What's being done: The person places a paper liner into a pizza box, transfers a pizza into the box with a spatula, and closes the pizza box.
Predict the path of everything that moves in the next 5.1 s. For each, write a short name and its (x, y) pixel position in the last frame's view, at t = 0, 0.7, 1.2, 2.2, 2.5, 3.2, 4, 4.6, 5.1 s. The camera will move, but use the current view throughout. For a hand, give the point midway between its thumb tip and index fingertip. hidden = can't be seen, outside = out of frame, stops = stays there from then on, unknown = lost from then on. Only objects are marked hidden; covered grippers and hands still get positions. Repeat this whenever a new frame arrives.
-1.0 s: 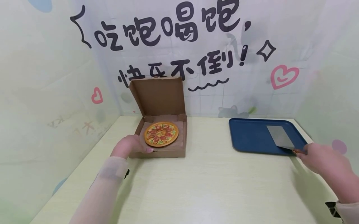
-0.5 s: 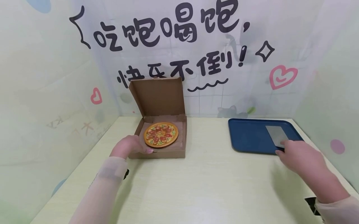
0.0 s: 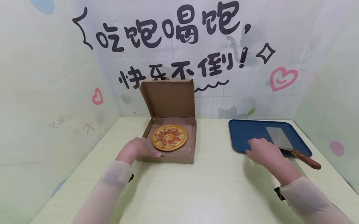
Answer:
cardboard pizza box: (169, 127) (179, 129) (185, 132) (202, 139) (203, 140) (203, 140) (203, 144) (204, 146) (203, 153)
left hand: (150, 150) (159, 155) (166, 154) (179, 161) (178, 161) (174, 107) (168, 106) (168, 108) (169, 132)
right hand: (243, 148) (208, 155) (205, 167) (227, 178) (224, 163) (221, 108) (227, 103) (226, 110) (226, 128)

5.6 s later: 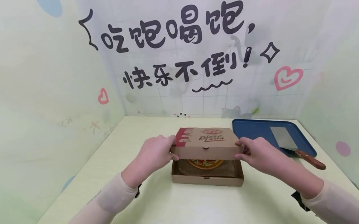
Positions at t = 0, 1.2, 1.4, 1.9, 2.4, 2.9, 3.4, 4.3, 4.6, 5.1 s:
cardboard pizza box: (207, 154) (207, 154) (207, 154) (207, 154) (207, 154) (207, 154) (208, 154) (205, 146) (205, 142) (205, 136)
left hand: (172, 155) (181, 165) (192, 165) (199, 169) (199, 173) (199, 176) (199, 178) (194, 164) (193, 160) (193, 151)
right hand: (229, 153) (221, 166) (214, 167) (210, 173) (209, 175) (209, 179) (209, 179) (213, 166) (210, 159) (208, 156)

